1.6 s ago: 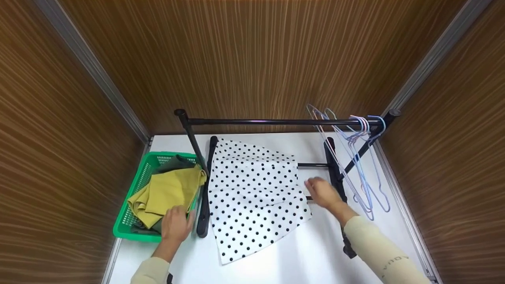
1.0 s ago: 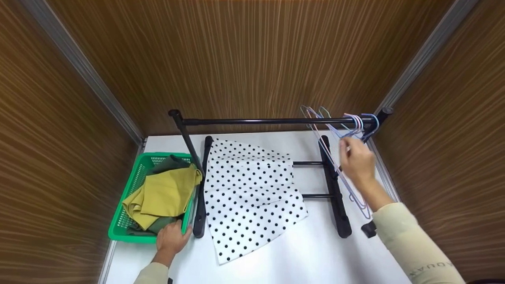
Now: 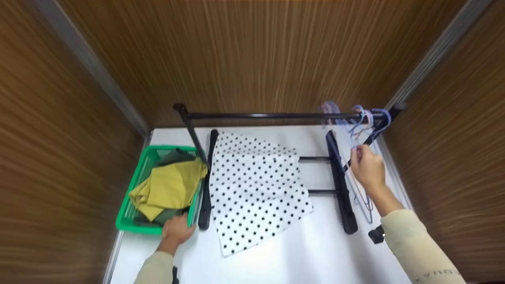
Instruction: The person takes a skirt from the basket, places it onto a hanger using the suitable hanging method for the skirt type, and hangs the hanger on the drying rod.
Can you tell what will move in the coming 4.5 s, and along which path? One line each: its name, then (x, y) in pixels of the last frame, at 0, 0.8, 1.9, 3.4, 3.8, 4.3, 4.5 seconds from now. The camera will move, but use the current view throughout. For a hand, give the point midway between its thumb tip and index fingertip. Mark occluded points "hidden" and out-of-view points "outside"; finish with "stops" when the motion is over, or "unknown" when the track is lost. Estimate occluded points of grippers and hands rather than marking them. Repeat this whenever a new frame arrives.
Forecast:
white polka-dot skirt: (256, 190) (256, 190) (256, 190) (255, 188) (249, 181) (245, 174) (243, 170)
light blue wire hanger: (349, 158) (324, 166) (320, 193) (319, 197) (315, 197) (310, 196) (309, 195)
right hand: (358, 146) (337, 166) (325, 178) (322, 176) (319, 179) (317, 177) (316, 174)

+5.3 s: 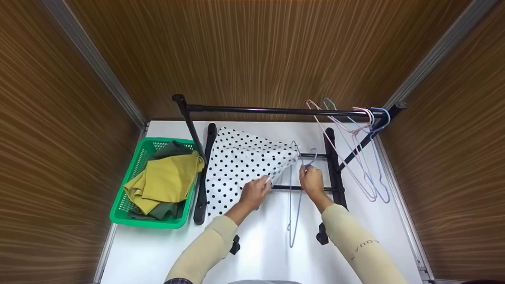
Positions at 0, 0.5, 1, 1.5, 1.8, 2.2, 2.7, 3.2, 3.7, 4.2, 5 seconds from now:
white polka-dot skirt: (243, 166) (251, 182) (252, 184) (252, 184) (252, 184) (252, 184) (252, 182) (252, 182) (258, 184) (258, 185) (260, 191)
light blue wire hanger: (297, 190) (291, 191) (287, 191) (284, 193) (282, 192) (281, 192) (281, 190) (278, 190) (274, 190) (262, 186) (263, 187)
left hand: (273, 180) (293, 207) (288, 199) (289, 201) (287, 186) (286, 175) (287, 178) (283, 179) (278, 178) (267, 174) (266, 172)
right hand: (307, 168) (298, 169) (290, 174) (300, 180) (306, 185) (305, 186) (303, 184) (297, 182) (300, 183) (300, 179) (313, 191)

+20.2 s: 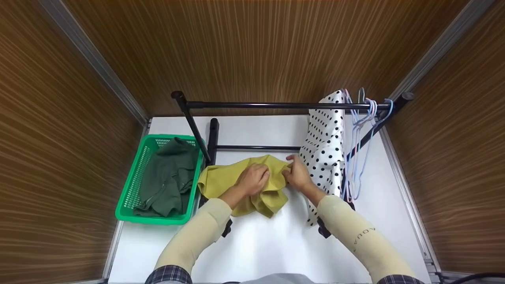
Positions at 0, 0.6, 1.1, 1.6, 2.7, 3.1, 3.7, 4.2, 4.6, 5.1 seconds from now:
mustard yellow skirt: (245, 184) (250, 189) (249, 190) (254, 189) (259, 186) (257, 191) (258, 191) (259, 192) stops
left hand: (272, 171) (279, 155) (275, 165) (275, 157) (268, 156) (276, 159) (276, 163) stops
right hand: (290, 163) (282, 154) (281, 162) (287, 155) (294, 156) (289, 158) (288, 160) (291, 158) (290, 163) (287, 163)

